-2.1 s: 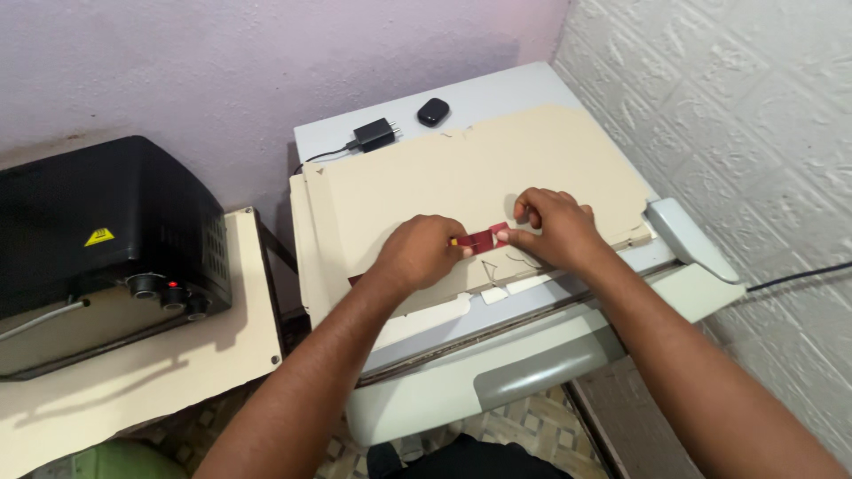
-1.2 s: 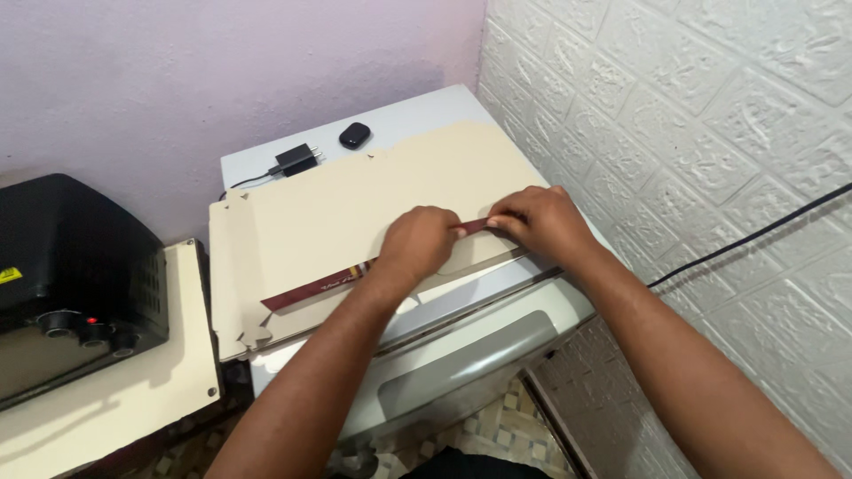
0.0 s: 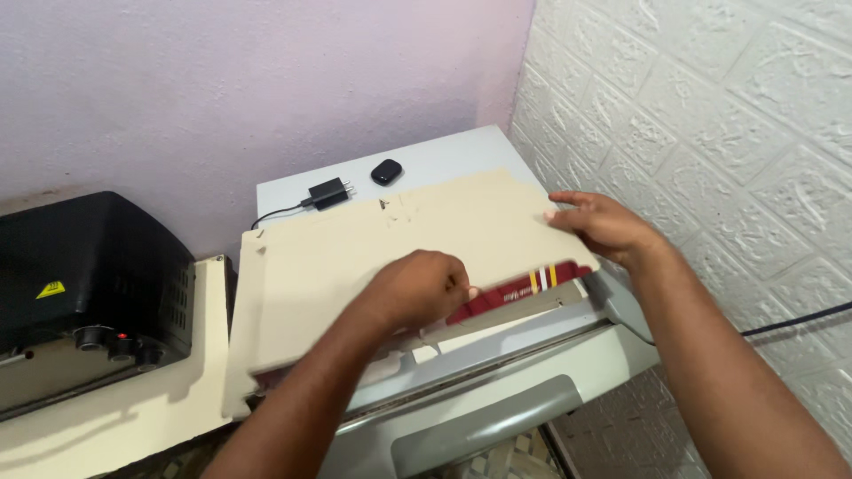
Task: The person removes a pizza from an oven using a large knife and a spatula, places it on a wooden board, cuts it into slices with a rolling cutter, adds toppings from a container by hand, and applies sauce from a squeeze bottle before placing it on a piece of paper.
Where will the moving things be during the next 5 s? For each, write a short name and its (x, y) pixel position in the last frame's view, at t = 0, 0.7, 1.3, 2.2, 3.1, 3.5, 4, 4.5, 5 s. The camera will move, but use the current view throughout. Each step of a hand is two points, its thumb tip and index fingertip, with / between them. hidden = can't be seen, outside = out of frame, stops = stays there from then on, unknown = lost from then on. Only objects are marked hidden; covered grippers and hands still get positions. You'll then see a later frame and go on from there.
cardboard pizza box with red print: (413, 259) (397, 283) (390, 285) (394, 288) (437, 270) (422, 281) (427, 288) (411, 290) (409, 288)
left hand: (465, 293)/(453, 295) (436, 223)/(439, 212) (431, 245)/(427, 224) (391, 260)/(392, 225) (324, 244)/(331, 229) (305, 254)/(319, 247) (305, 285)/(312, 273) (286, 271)/(302, 245) (289, 271)/(290, 241)
right hand: (552, 219)/(551, 201) (486, 238)/(451, 173) (455, 259)/(460, 217) (444, 244)/(445, 225) (400, 214)/(392, 198) (371, 228)/(371, 226) (384, 268)/(374, 238) (304, 300)/(326, 249) (298, 301)/(319, 248)

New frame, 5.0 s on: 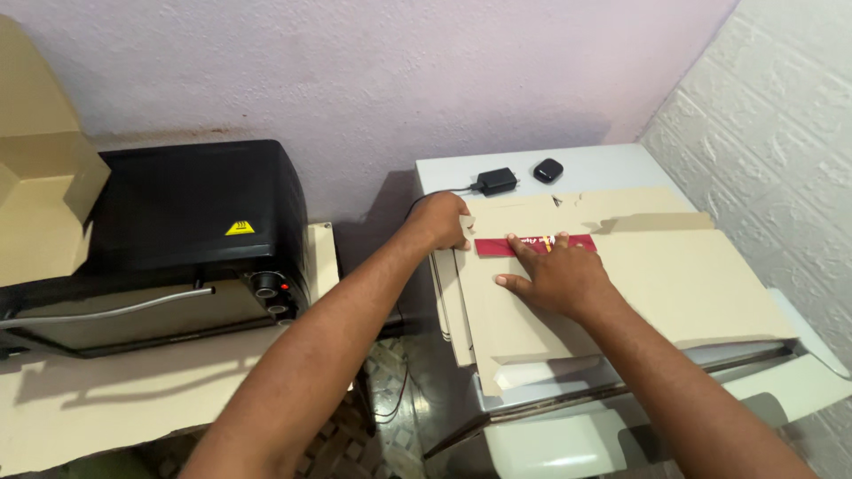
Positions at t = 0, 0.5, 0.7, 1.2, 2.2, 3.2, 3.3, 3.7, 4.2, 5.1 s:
cardboard pizza box with red print: (615, 286) (623, 290) (630, 286) (637, 270) (625, 258) (631, 246) (634, 239) (585, 235) (576, 235) (589, 240)
left hand: (468, 250)/(467, 221) (479, 281)/(465, 260) (475, 279)/(466, 250) (490, 340)/(500, 316) (488, 292)/(494, 281) (615, 298)/(620, 298) (616, 300)/(619, 298) (609, 299)/(607, 292) (600, 286)/(598, 270) (524, 216)/(525, 212)
right hand: (498, 280)/(510, 233) (499, 282)/(512, 234) (511, 289)/(525, 235) (562, 319)/(553, 302) (530, 290)/(540, 260) (638, 299)/(639, 291) (636, 300)/(636, 293) (640, 300)/(641, 290) (652, 303)/(650, 299) (571, 184)/(563, 185)

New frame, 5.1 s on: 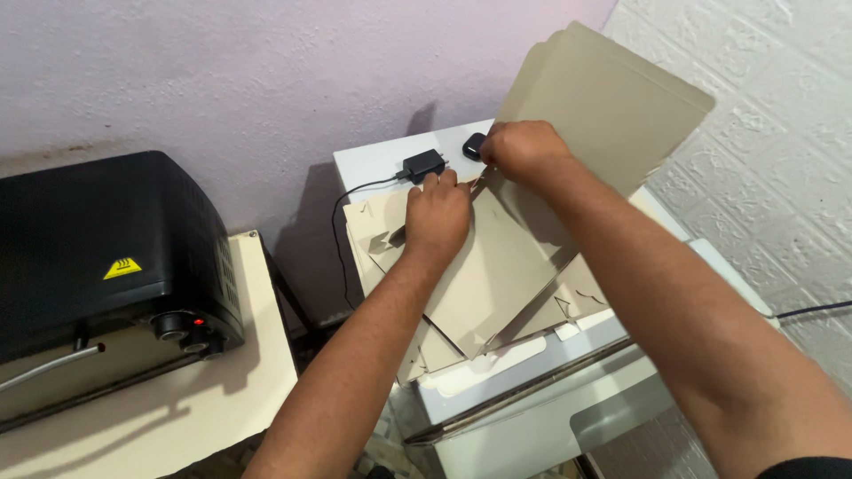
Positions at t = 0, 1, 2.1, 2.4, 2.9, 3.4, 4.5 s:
cardboard pizza box with red print: (526, 220) (555, 221) outside outside hidden hidden hidden
left hand: (457, 204)/(458, 199) (423, 316)/(404, 330) outside outside unknown
right hand: (502, 162)/(493, 163) (598, 237)/(643, 198) (29, 356)/(100, 299) outside unknown

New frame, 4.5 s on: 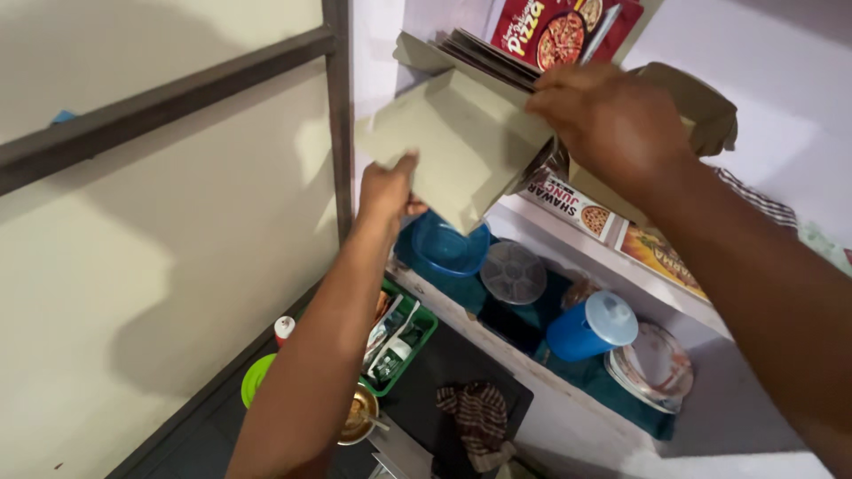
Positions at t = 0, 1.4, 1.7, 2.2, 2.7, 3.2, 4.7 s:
left hand: (415, 150)/(421, 168) outside outside outside outside outside unknown
right hand: (551, 119)/(532, 108) outside outside outside outside unknown

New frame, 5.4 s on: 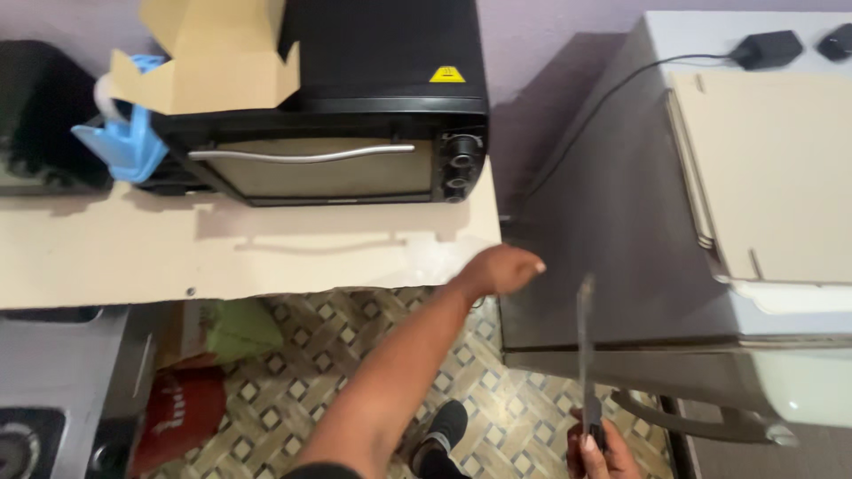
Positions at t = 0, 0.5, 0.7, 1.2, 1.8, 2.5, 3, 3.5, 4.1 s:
steel cleaver with black handle: (587, 357) (392, 259) (371, 248) (376, 234) (375, 235) (368, 236) (368, 237) (373, 236) (376, 235)
left hand: (538, 270)/(538, 269) (296, 247)/(281, 264) (282, 239)/(268, 258) (277, 242)/(270, 259) (279, 245)/(273, 259) (279, 244)/(269, 261) (279, 244)/(273, 259) stops
right hand: (582, 440)/(577, 416) (440, 275)/(451, 262) (419, 258)/(431, 247) stops

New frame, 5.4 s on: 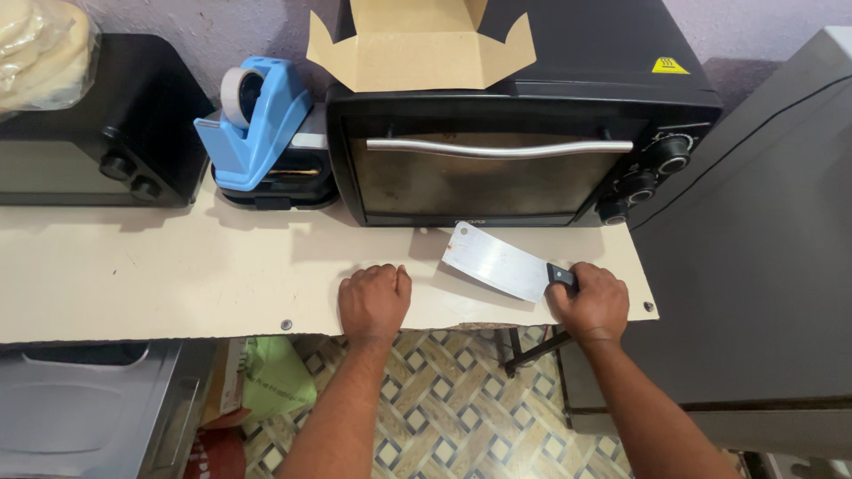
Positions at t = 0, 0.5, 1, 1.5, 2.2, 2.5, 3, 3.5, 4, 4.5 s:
steel cleaver with black handle: (503, 265) (503, 265) (503, 265) (503, 266) (502, 265) (504, 261) (521, 276) (668, 310) (621, 317) (621, 316)
left hand: (400, 270)/(393, 284) (400, 270)/(392, 286) (399, 270)/(391, 286) (399, 269)/(392, 284) (399, 264)/(390, 283) (398, 217)/(405, 237) (472, 143)/(463, 173) (467, 141)/(454, 171) stops
right hand: (558, 285)/(571, 284) (558, 285)/(570, 283) (559, 286)/(572, 288) (558, 285)/(570, 286) (558, 285)/(573, 287) (558, 282)/(572, 282) (577, 319)/(581, 311) (735, 416)/(738, 381) (705, 422)/(714, 391) (700, 422)/(700, 393)

